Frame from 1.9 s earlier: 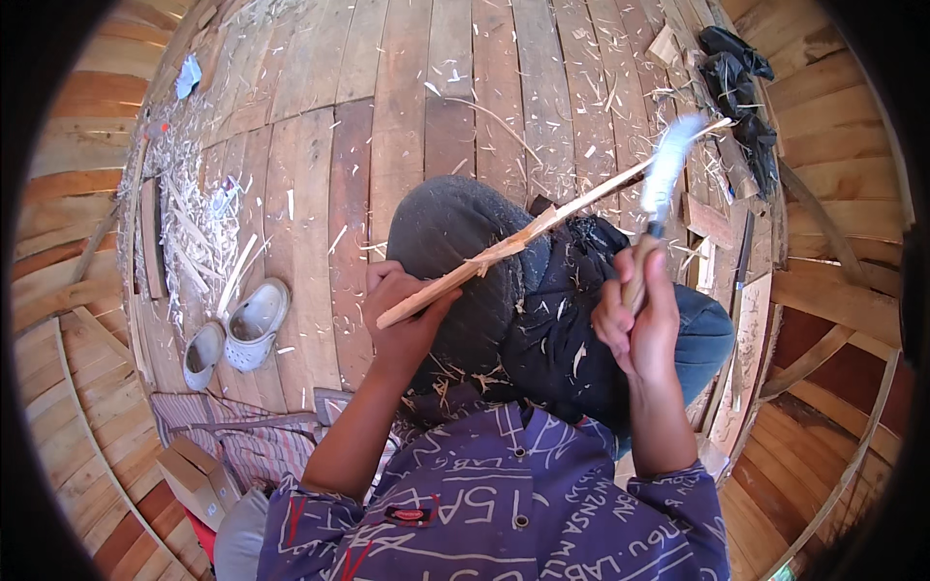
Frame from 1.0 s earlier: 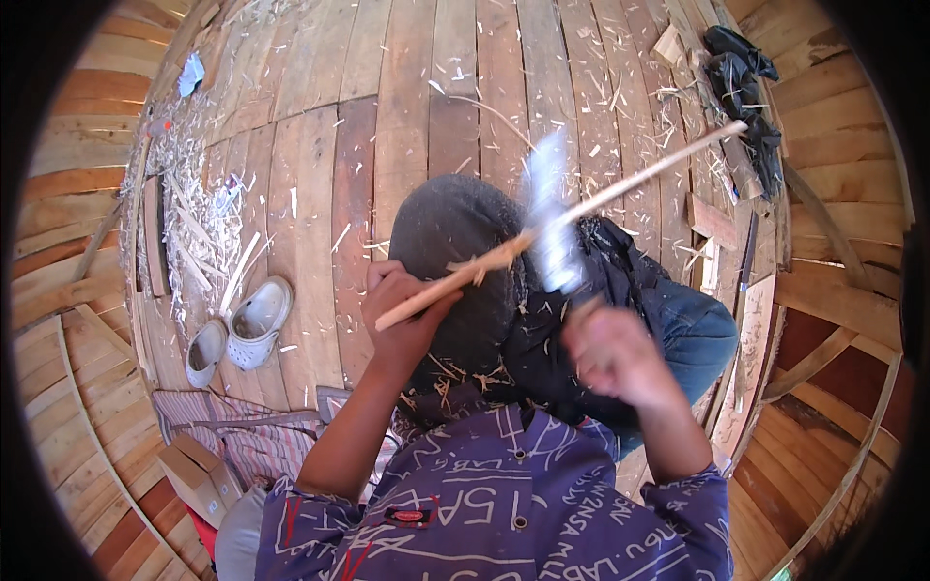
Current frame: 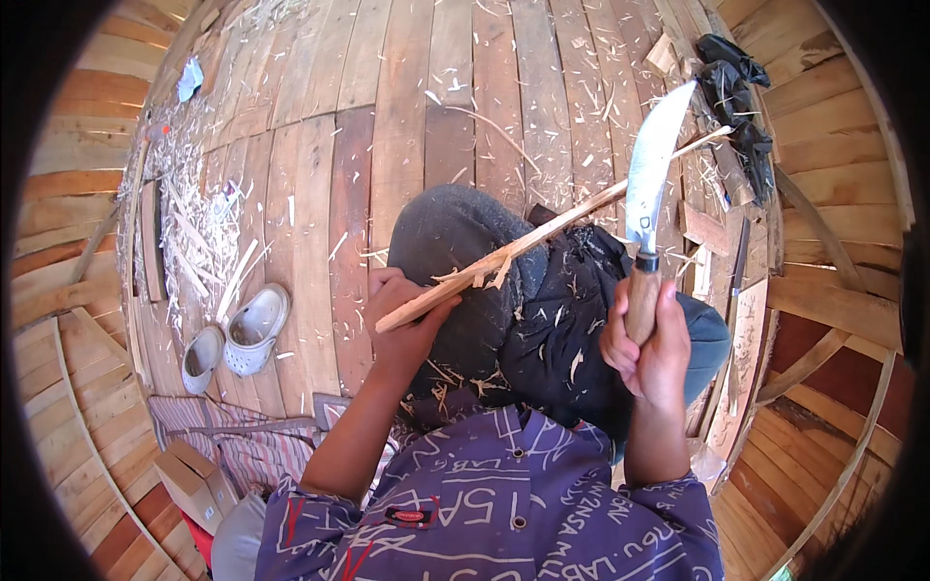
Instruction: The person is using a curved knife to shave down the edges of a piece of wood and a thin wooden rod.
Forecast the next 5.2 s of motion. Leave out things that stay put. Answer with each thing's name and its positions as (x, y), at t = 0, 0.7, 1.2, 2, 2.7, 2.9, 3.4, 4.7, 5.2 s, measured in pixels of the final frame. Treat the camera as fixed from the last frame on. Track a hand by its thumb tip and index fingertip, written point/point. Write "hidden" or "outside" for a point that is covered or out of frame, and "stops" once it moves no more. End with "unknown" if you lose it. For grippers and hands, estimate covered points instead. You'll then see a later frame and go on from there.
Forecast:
curved knife with wooden handle: (645, 215) (730, 229) (646, 218) (747, 209) (688, 190) (554, 222) (726, 227) (640, 231) (677, 220)
long thin wooden slat with bark edge: (549, 229) (550, 219) (555, 222) (537, 216) (527, 222) (535, 220) (547, 242) (549, 256) (550, 263)
left hand: (457, 298)/(438, 295) (452, 295)/(432, 297) (447, 304)/(436, 289) (426, 298)/(400, 289) (431, 301)/(409, 302) (433, 308)/(408, 305) (434, 313)/(433, 308) (438, 328)/(441, 310) (438, 329)/(442, 313)
right hand: (677, 272)/(620, 304) (725, 282)/(674, 290) (648, 281)/(667, 265) (739, 240)/(730, 257) (681, 223)/(685, 240) (581, 275)/(597, 276) (719, 268)/(724, 273) (658, 263)/(627, 278) (678, 254)/(645, 265)

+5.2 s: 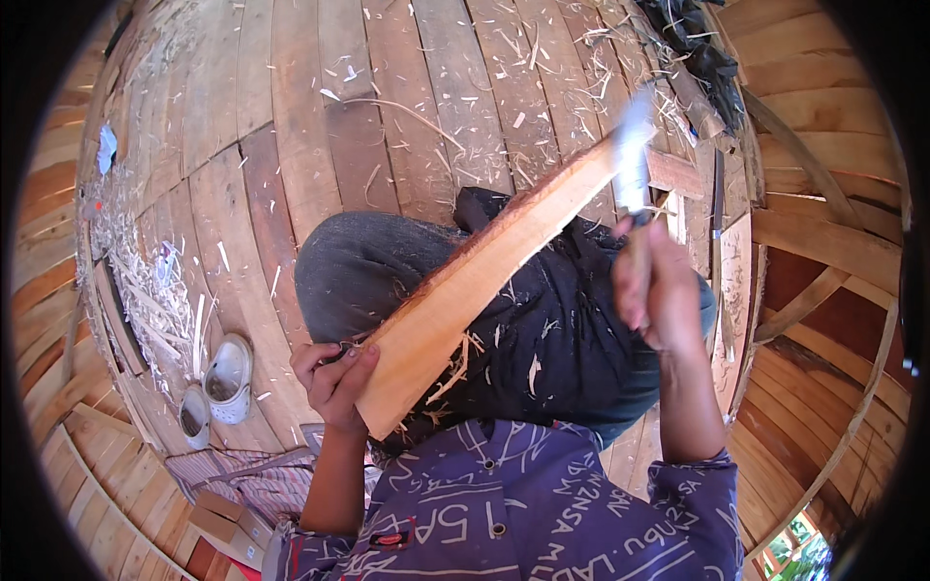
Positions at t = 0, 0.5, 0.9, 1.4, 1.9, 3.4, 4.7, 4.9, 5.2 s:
curved knife with wooden handle: (634, 192) (637, 210) (566, 262) (516, 311) (524, 294) (590, 191) (599, 201) (539, 239) (608, 199)
right hand: (640, 236)/(599, 255) (636, 252)/(599, 267) (609, 289)/(583, 313) (578, 319)/(551, 348) (570, 335)/(553, 347) (612, 256)/(605, 240) (619, 250)/(608, 248) (585, 274)/(582, 267) (622, 249)/(614, 245)

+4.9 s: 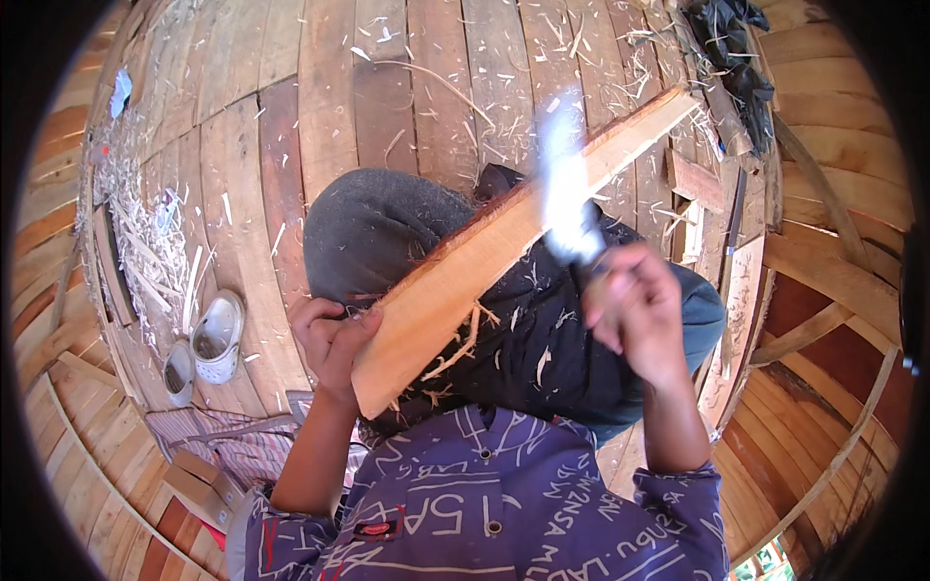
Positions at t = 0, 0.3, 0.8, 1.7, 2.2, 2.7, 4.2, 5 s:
curved knife with wooden handle: (570, 225) (645, 196) (622, 211) (666, 203) (628, 205) (628, 194) (620, 192) (572, 236)
long thin wooden slat with bark edge: (498, 237) (497, 236) (498, 236) (496, 233) (494, 230) (494, 230) (478, 221) (477, 247)
left hand: (378, 327)/(376, 320) (377, 322)/(371, 316) (380, 325)/(375, 318) (375, 320)/(367, 314) (383, 321)/(364, 310) (387, 320)/(365, 307) (363, 316)/(337, 302) (353, 321)/(332, 295)
right hand: (613, 267)/(609, 260) (653, 247)/(644, 242) (627, 258)/(632, 255) (658, 246)/(653, 252) (611, 263)/(608, 265) (583, 279)/(567, 285) (645, 240)/(644, 243) (592, 292)/(595, 280)

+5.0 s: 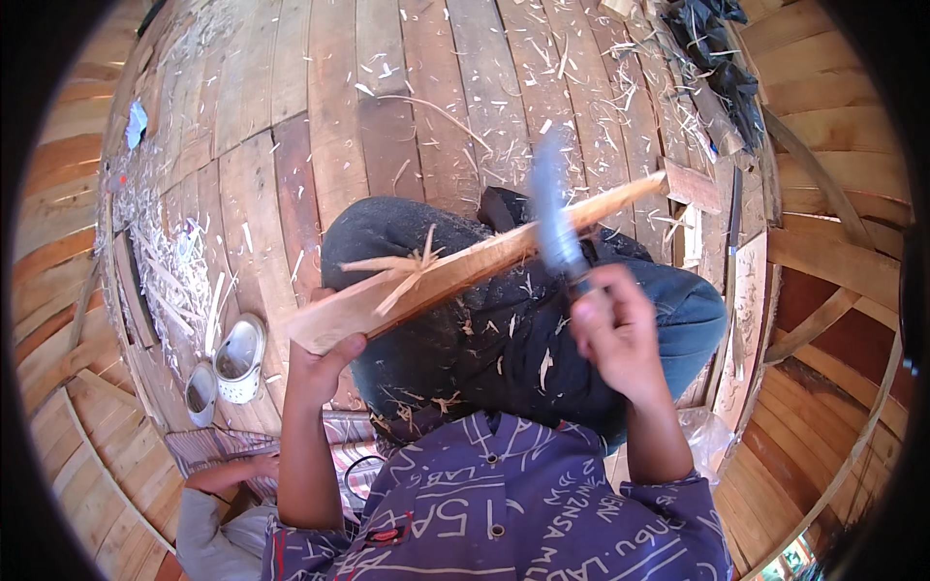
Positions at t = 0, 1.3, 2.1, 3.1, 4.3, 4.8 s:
curved knife with wooden handle: (561, 244) (582, 224) (586, 212) (454, 239) (695, 157) (570, 142)
long thin wooden slat with bark edge: (477, 261) (475, 248) (460, 218) (451, 207) (444, 224) (438, 225)
left hand: (367, 334)/(347, 311) (371, 333)/(346, 298) (355, 318)/(326, 274) (360, 340)/(328, 300) (368, 354)/(342, 323) (362, 349)/(339, 322)
right hand: (583, 294)/(586, 283) (601, 279)/(571, 279) (591, 260)/(574, 264) (479, 293)/(501, 283) (699, 192)/(698, 209) (587, 179)/(612, 191)

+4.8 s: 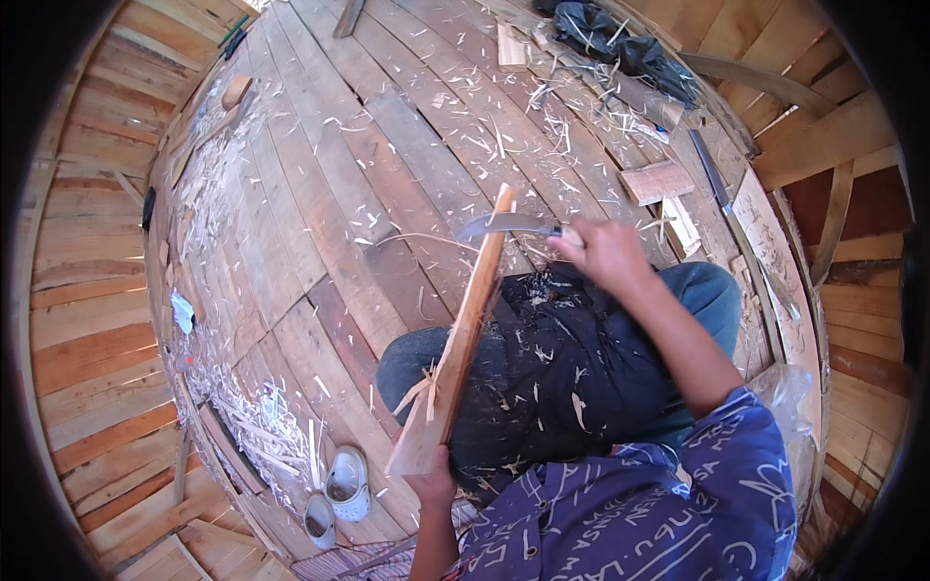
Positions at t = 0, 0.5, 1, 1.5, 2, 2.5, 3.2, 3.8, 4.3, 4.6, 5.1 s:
curved knife with wooden handle: (523, 224) (621, 155) (476, 318) (607, 218) (542, 341) (540, 289) (524, 344) (591, 167) (507, 333) (630, 130) (580, 284)
long thin wooden slat with bark edge: (464, 331) (474, 329) (463, 334) (502, 333) (500, 326) (484, 322) (481, 319) (492, 317) (490, 311) (478, 312) (484, 332)
left hand: (438, 445)/(415, 430) (440, 449)/(414, 433) (444, 448)/(417, 432) (458, 450)/(446, 438) (465, 448)/(456, 435) (467, 437)/(462, 419) (478, 441)/(458, 420) (481, 446)/(464, 428) (481, 436)/(465, 417) (477, 429)/(460, 407) (456, 442)/(445, 423)
right hand: (548, 247)/(578, 242) (638, 177)/(658, 191) (510, 331)/(544, 310) (630, 245)/(644, 265) (575, 357)/(610, 346) (568, 301)/(607, 287) (561, 358)/(597, 346) (620, 190)/(642, 199) (547, 349)/(578, 332) (644, 161)/(665, 174) (605, 303)/(610, 305)

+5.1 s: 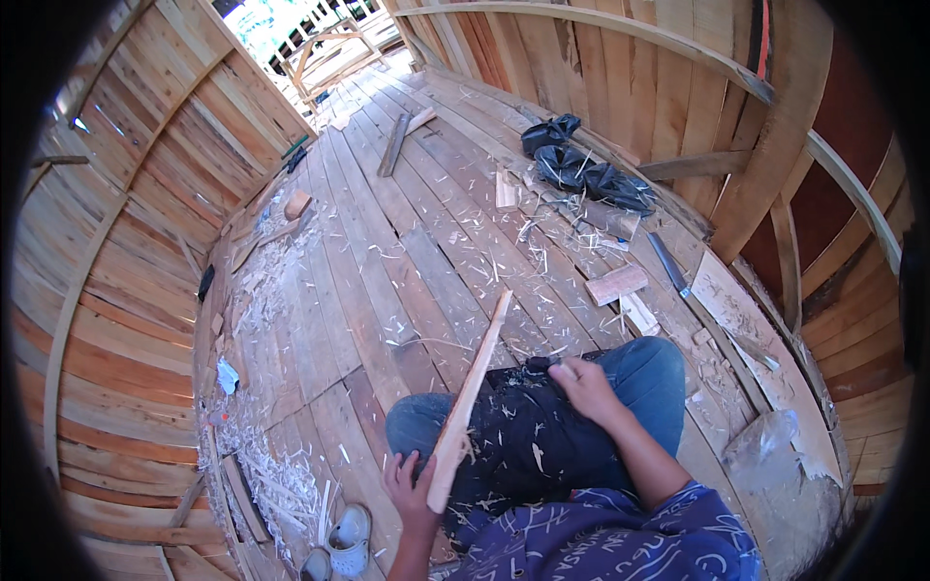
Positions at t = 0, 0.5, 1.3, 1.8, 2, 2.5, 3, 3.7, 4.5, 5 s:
curved knife with wooden handle: (535, 360) (501, 390) (563, 287) (580, 236) (546, 281) (462, 350) (441, 394) (448, 367) (541, 243) (460, 343)
long thin wooden slat with bark edge: (466, 397) (462, 389) (473, 392) (476, 394) (476, 398) (440, 388) (441, 385) (440, 387) (451, 380) (436, 384)
left hand: (440, 480)/(432, 461) (441, 485)/(438, 468) (452, 480)/(452, 466) (451, 485)/(454, 473) (448, 485)/(448, 475) (432, 468)/(429, 449) (433, 465)/(434, 449) (432, 468)/(432, 452) (442, 459)/(442, 443) (431, 462)/(429, 445)
right hand: (552, 371)/(563, 377) (525, 404)/(550, 401) (572, 302)/(591, 310) (576, 241)/(597, 252) (557, 293)/(571, 309) (476, 357)/(507, 343) (461, 400)/(491, 385) (470, 375)/(498, 366) (555, 243)/(574, 260) (478, 347)/(507, 339)

